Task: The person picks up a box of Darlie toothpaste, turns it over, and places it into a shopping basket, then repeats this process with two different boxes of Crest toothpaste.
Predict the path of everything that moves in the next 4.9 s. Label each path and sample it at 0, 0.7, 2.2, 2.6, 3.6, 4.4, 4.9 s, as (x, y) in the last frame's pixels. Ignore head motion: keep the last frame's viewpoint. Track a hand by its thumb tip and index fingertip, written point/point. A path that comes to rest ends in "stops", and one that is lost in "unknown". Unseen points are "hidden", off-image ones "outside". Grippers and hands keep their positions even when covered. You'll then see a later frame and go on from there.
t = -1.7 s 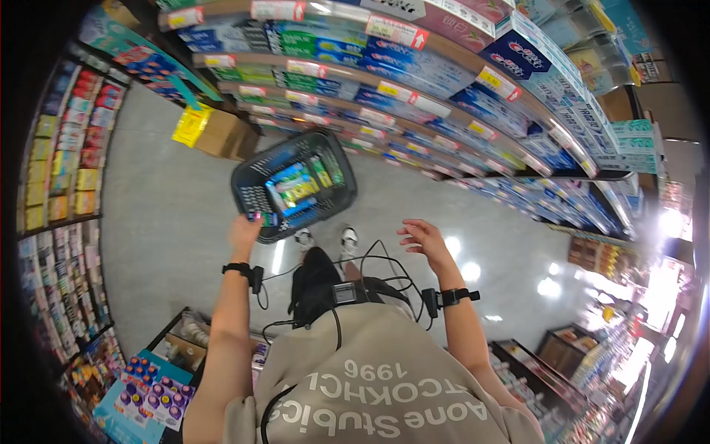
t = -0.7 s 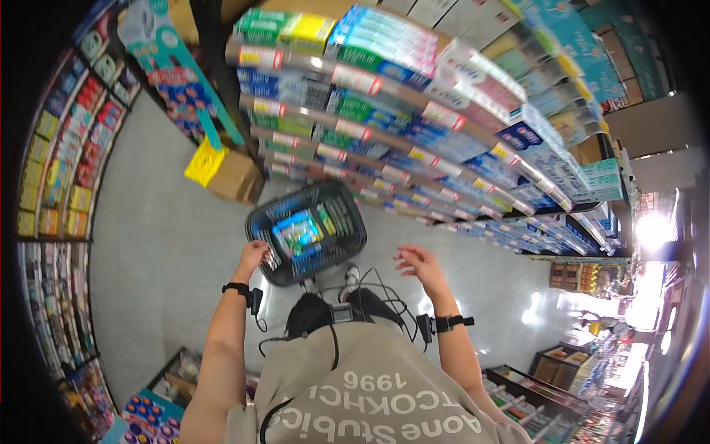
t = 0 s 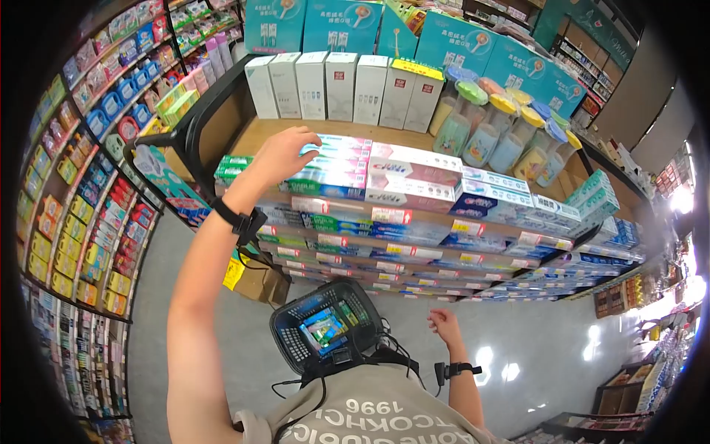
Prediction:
green and blue Darlie toothpaste box: (336, 140) (341, 139) (287, 367) (308, 370) (298, 367) (299, 373) (297, 377)
left hand: (317, 153)/(317, 145) (322, 136)/(334, 129) (233, 388)/(237, 339) (278, 391)/(267, 356) (266, 389)/(253, 354) (252, 372)/(260, 358) (253, 382)/(260, 366)
right hand: (431, 314)/(429, 312) (438, 333)/(436, 337) (313, 357)/(315, 339) (337, 368)/(340, 344) (339, 388)/(334, 353) (344, 395)/(343, 358) (341, 389)/(336, 358)

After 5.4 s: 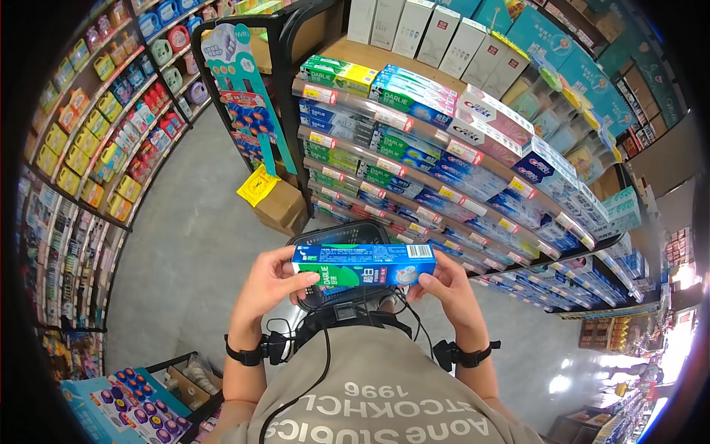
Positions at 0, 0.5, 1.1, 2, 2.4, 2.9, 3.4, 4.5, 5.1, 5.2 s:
green and blue Darlie toothpaste box: (364, 266) (361, 269) (366, 274) (364, 268) (365, 265) (360, 276) (358, 276) (360, 278) (352, 268) (348, 273)
left hand: (318, 278)/(316, 264) (312, 272)/(311, 271) (317, 273)/(316, 276) (315, 264)/(317, 253) (313, 275)/(312, 255) (308, 274)/(305, 275) (308, 270)/(307, 274) (310, 267)/(312, 279) (316, 276)/(308, 259) (319, 286)/(307, 258)
right hand: (419, 278)/(413, 255) (419, 273)/(408, 269) (421, 283)/(416, 276) (418, 273)/(415, 246) (417, 281)/(412, 259) (414, 278)/(407, 272) (412, 276)/(409, 274) (409, 280)/(410, 280) (395, 287)/(396, 272) (388, 297)/(388, 274)

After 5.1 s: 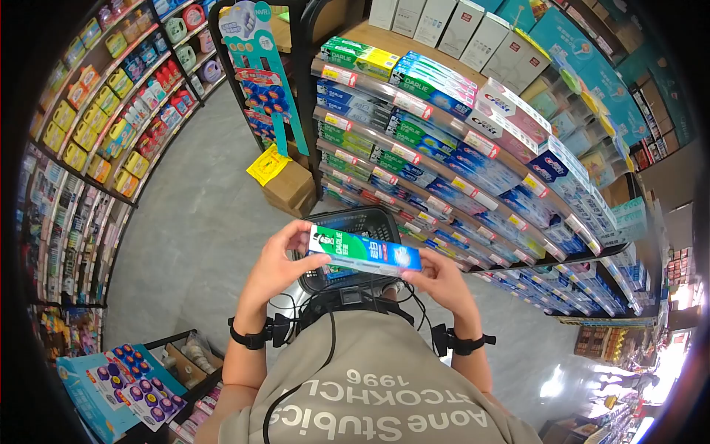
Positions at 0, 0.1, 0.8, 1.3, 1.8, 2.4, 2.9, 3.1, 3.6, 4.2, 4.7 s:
green and blue Darlie toothpaste box: (364, 251) (360, 256) (386, 298) (396, 297) (400, 271) (370, 307) (374, 293) (376, 283) (424, 250) (435, 255) (441, 262)
left hand: (328, 257)/(320, 239) (330, 267)/(319, 238) (381, 330)/(385, 283) (389, 325)/(396, 282) (345, 293)/(344, 257) (353, 298)/(361, 267) (349, 300)/(355, 268) (345, 299)/(351, 265) (253, 294)/(248, 279) (301, 348)/(298, 353) (282, 335)/(282, 343)
right hand: (406, 274)/(407, 259) (398, 283)/(399, 260) (397, 295)/(392, 265) (398, 293)/(395, 265) (435, 295)/(458, 246) (376, 343)/(384, 294) (386, 327)/(398, 272) (395, 318)/(408, 259) (445, 268)/(466, 232) (447, 268)/(463, 240) (458, 274)/(474, 246)

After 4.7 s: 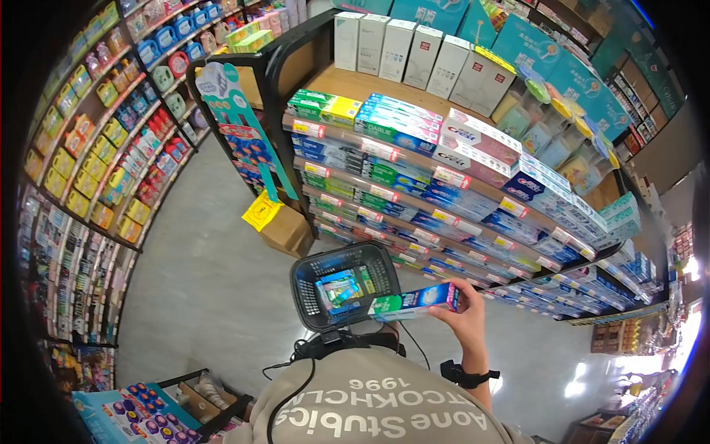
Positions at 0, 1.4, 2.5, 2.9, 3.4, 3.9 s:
green and blue Darlie toothpaste box: (413, 302) (423, 307) (418, 306) (415, 297) (372, 278) (333, 294)
left hand: (285, 372)/(286, 379) (281, 364)/(282, 372) (277, 367)/(279, 375) (264, 379)/(264, 387) (210, 235)/(223, 243) (309, 326)/(300, 278)
right hand: (429, 311)/(444, 284) (429, 318)/(445, 297) (424, 317)/(441, 295) (424, 309)/(442, 288) (408, 288)/(421, 254) (380, 310)/(391, 263)

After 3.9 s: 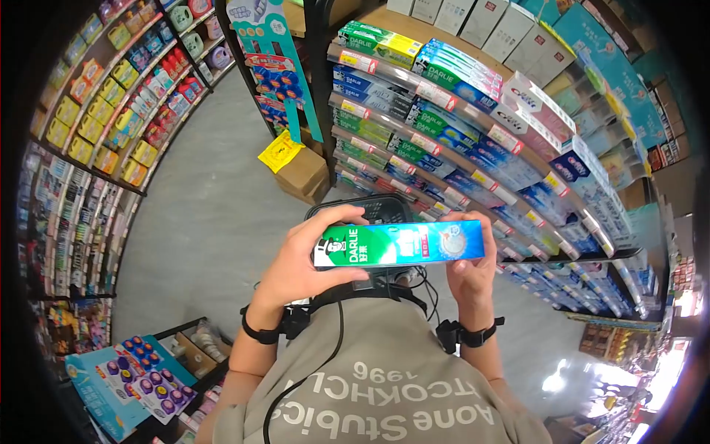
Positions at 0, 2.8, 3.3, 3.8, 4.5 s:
green and blue Darlie toothpaste box: (398, 244) (375, 261) (398, 249) (417, 239) (429, 255)
left hand: (365, 282)/(360, 221) (343, 286)/(335, 245) unknown
right hand: (454, 268)/(463, 215) (427, 283)/(429, 242) unknown

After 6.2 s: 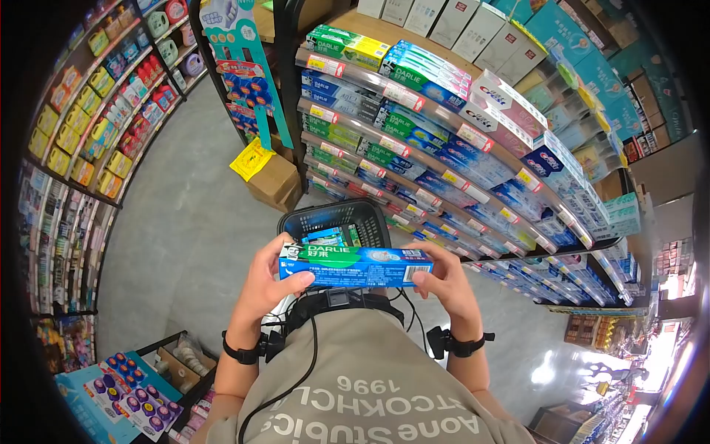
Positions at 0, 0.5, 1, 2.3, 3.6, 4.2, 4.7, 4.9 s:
green and blue Darlie toothpaste box: (355, 265) (358, 259) (362, 264) (352, 267) (361, 299) (377, 242) (373, 235) (369, 248)
left hand: (313, 275)/(303, 260) (322, 276)/(313, 238) (326, 281)/(320, 250) (318, 288)/(301, 237) (351, 325)/(337, 292) (326, 255)/(316, 221) (259, 260)/(257, 252) (271, 273)/(269, 268)
right hand: (411, 276)/(408, 253) (406, 279)/(405, 257) (409, 284)/(409, 262) (406, 283)/(408, 248) (380, 301)/(376, 264) (409, 270)/(411, 252) (380, 236)/(386, 245) (369, 245)/(377, 253)

